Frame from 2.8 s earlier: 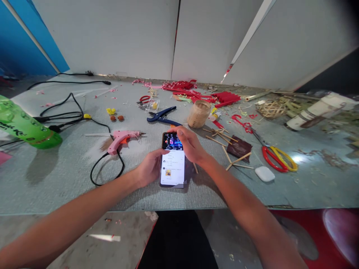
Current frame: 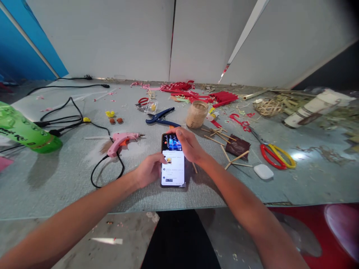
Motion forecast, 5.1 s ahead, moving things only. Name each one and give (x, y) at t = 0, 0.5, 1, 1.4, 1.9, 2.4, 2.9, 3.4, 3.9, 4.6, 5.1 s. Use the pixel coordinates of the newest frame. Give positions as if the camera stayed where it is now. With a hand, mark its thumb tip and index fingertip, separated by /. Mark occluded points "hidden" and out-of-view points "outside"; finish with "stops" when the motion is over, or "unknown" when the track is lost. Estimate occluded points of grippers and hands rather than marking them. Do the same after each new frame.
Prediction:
left hand: (169, 163)/(175, 157) (166, 160)/(174, 157) (166, 161)/(174, 157) (167, 160)/(174, 156) (167, 160)/(175, 156) (167, 159)/(175, 155) (169, 159)/(176, 156) (169, 160)/(175, 156) (171, 156)/(176, 155) (170, 152)/(175, 153) (170, 153)/(175, 154)

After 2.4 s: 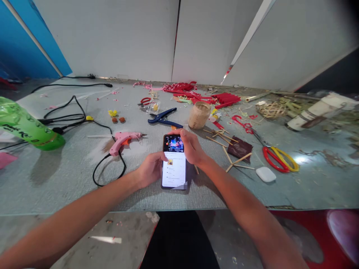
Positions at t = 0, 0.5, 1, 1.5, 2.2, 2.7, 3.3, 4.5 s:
left hand: (169, 160)/(177, 156) (171, 160)/(178, 156) (171, 160)/(177, 157) (172, 157)/(177, 156) (172, 152)/(177, 154) (172, 154)/(177, 155) (172, 160)/(178, 156) (169, 171)/(176, 161)

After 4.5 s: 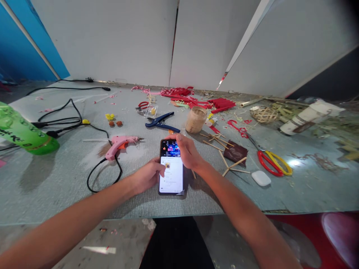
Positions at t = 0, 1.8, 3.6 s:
left hand: (166, 176)/(173, 166) (167, 163)/(179, 160) (165, 157)/(178, 160)
right hand: (177, 136)/(164, 142) (235, 256)/(214, 224) unknown

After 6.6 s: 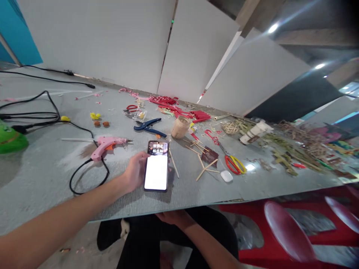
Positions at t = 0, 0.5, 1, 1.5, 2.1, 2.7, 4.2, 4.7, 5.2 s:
left hand: (153, 156)/(165, 157) (147, 151)/(160, 150) (149, 157)/(160, 153) (154, 151)/(163, 153) (154, 151)/(164, 152) (154, 153)/(164, 153) (155, 173)/(166, 158) (149, 172)/(165, 156) (149, 167)/(168, 160)

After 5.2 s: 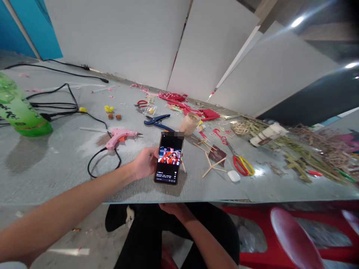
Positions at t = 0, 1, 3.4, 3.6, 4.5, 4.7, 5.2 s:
left hand: (160, 158)/(177, 154) (170, 171)/(174, 151) (167, 154)/(178, 153) (164, 159)/(178, 153) (168, 146)/(178, 152) (168, 145)/(179, 151) (167, 162)/(178, 152)

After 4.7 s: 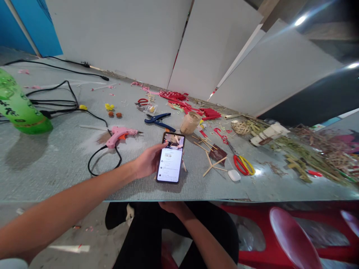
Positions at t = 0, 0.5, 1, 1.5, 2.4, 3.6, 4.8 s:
left hand: (169, 144)/(180, 150) (168, 160)/(179, 151) (170, 161)/(178, 150) (165, 159)/(180, 152) (169, 154)/(179, 153) (167, 162)/(180, 150) (170, 151)/(181, 151)

